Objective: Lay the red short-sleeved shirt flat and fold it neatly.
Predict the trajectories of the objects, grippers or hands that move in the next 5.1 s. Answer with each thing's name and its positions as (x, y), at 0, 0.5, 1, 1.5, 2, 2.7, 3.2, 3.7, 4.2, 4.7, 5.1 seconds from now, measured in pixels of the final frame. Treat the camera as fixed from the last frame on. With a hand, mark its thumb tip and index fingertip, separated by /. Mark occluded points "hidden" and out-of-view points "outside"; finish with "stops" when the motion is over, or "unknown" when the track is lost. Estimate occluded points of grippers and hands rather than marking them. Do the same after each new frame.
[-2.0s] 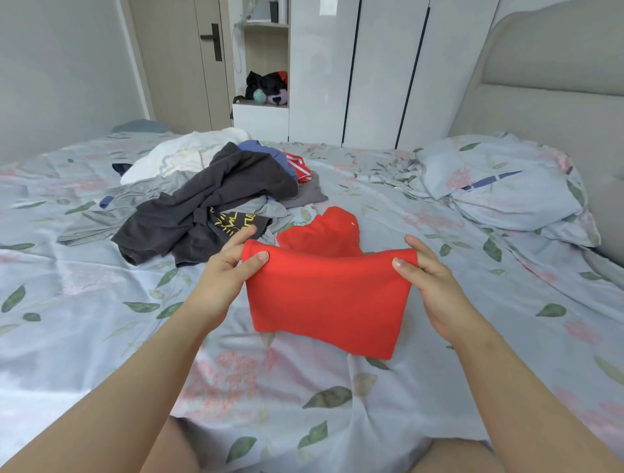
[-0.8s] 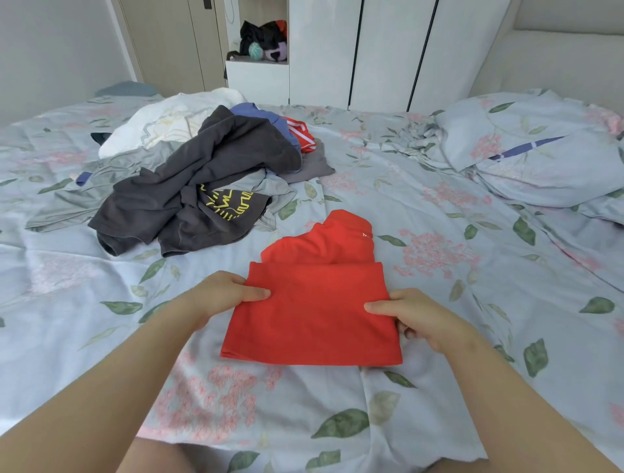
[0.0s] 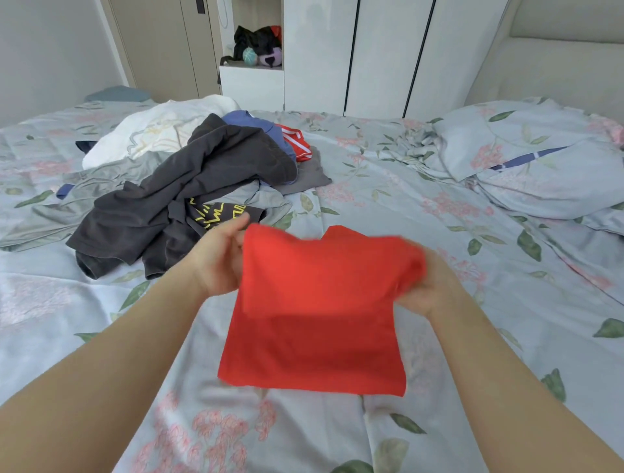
red short-sleeved shirt: (317, 307) (314, 298) (318, 296) (316, 309) (317, 318) (347, 339) (341, 339) (343, 349) (337, 346) (414, 296) (484, 267)
left hand: (251, 219)/(273, 238) (270, 306)/(261, 302) (257, 327)/(256, 332) (275, 297)/(274, 311) (282, 274)/(283, 279) (304, 352)/(298, 348) (287, 357)/(263, 324) (338, 348)/(321, 310) (304, 350)/(273, 343) (425, 282)/(410, 283) (511, 239)/(500, 245)
right hand: (385, 244)/(372, 242) (366, 305)/(371, 307) (380, 335)/(378, 343) (367, 305)/(373, 311) (365, 273)/(360, 278) (421, 361)/(413, 365) (405, 363)/(434, 340) (379, 344)/(395, 314) (402, 347)/(417, 358) (525, 299)/(525, 303) (621, 262)/outside

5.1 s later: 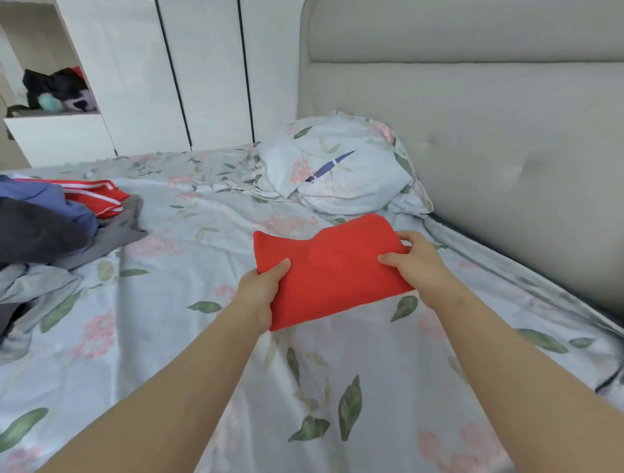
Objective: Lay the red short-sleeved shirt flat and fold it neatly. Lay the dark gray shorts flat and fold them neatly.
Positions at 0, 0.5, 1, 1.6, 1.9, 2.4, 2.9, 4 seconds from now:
red short-sleeved shirt: (333, 271) (345, 262) (355, 251) stops
dark gray shorts with yellow print: (34, 239) (34, 239) (34, 239) (34, 239) outside outside outside outside
left hand: (291, 258)/(289, 265) (321, 272)/(311, 255) (193, 321)/(194, 296) outside outside outside outside outside
right hand: (378, 253)/(385, 233) (365, 265)/(367, 253) (244, 316)/(248, 298) (51, 381)/(63, 363) (54, 382)/(68, 374) (51, 457)/(57, 450) (150, 437)/(134, 449) outside

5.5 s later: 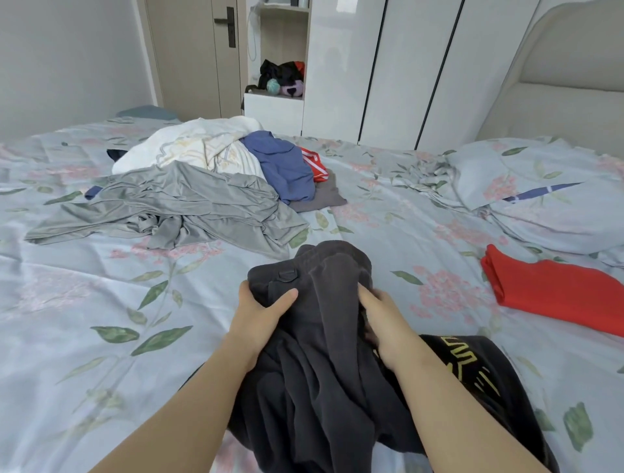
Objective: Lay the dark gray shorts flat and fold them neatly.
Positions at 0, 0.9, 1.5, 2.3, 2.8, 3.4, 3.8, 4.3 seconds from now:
dark gray shorts with yellow print: (327, 366) (290, 357) (337, 370) (337, 368) (352, 308) (404, 132) (390, 196) (381, 290)
left hand: (301, 288)/(269, 282) (221, 289)/(222, 295) (263, 285)/(255, 284) (298, 305)/(268, 302) (277, 190)/(267, 183) outside outside (227, 154)/(225, 143)
right hand: (343, 277)/(349, 289) (296, 278)/(311, 275) (399, 308)/(403, 283) (412, 308)/(426, 307) (493, 230)/(503, 236) outside outside (569, 159)/(533, 139)

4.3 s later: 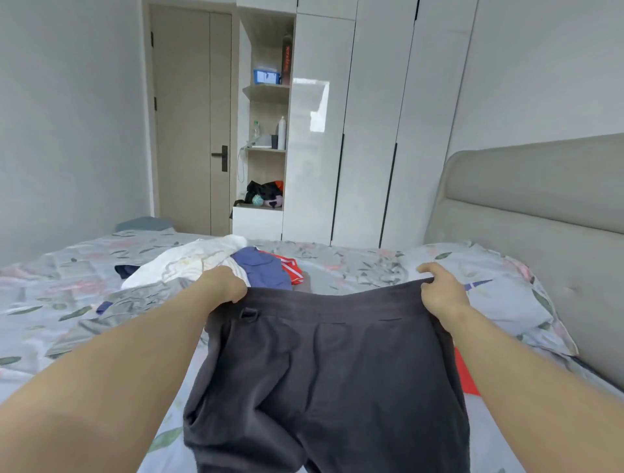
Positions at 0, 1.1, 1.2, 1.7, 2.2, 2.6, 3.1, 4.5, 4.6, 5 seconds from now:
dark gray shorts with yellow print: (331, 380) (320, 428) (321, 427) (330, 343) (331, 319) (329, 363) (331, 376) (318, 381) (318, 379) (323, 372)
left hand: (230, 291)/(228, 281) (291, 376)/(282, 381) (287, 371)/(277, 377) (293, 218)/(285, 221) (295, 197)/(290, 188) (301, 264)/(283, 279) (329, 263)/(317, 274) (287, 295)/(320, 284) (290, 289)/(318, 274) (298, 295)/(296, 290)
right hand: (432, 287)/(414, 274) (355, 386)/(355, 379) (356, 385)/(361, 390) (389, 235)/(392, 221) (394, 206)/(391, 205) (373, 274)/(395, 279) (349, 280)/(349, 284) (351, 329)/(371, 304) (354, 315)/(370, 293) (373, 278)/(377, 256)

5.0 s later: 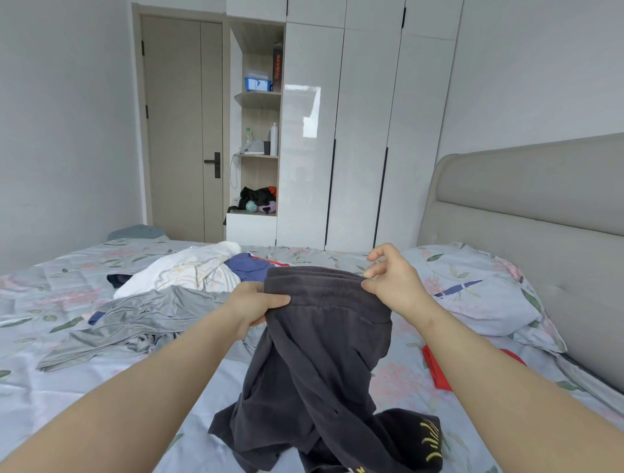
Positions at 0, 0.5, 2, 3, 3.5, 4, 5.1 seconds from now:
dark gray shorts with yellow print: (317, 375) (312, 365) (344, 287) (341, 206) (332, 404) (320, 402) (325, 392)
left hand: (291, 300)/(288, 294) (288, 270)/(290, 279) (281, 137)/(268, 148) (282, 147)/(282, 148) (280, 350)/(279, 348) (277, 347)/(275, 354) (307, 428)/(302, 429)
right hand: (363, 281)/(367, 259) (361, 322)/(365, 311) (400, 155)/(426, 149) (396, 154)/(398, 143) (400, 396)/(396, 390) (370, 365)/(375, 364) (332, 424)/(348, 437)

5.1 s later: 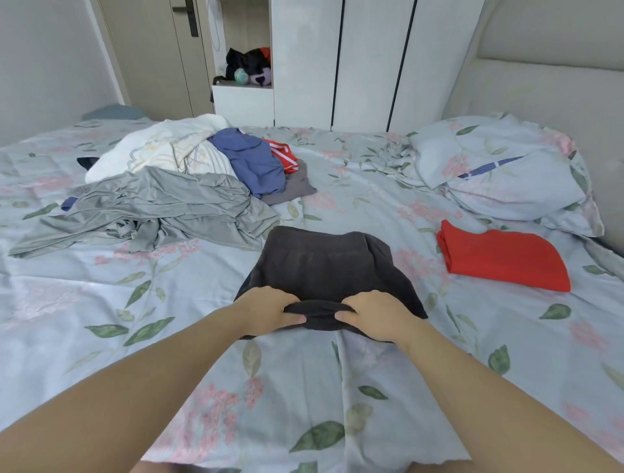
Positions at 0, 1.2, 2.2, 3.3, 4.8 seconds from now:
dark gray shorts with yellow print: (327, 278) (319, 335) (327, 322) (332, 313) (329, 317)
left hand: (306, 312)/(301, 312) (288, 259)/(278, 271) (291, 341)/(291, 303) (256, 311)/(263, 308) (259, 264)/(257, 278)
right hand: (334, 309)/(351, 320) (361, 280)/(363, 270) (348, 340)/(352, 313) (403, 383)/(401, 335) (406, 289)/(405, 299)

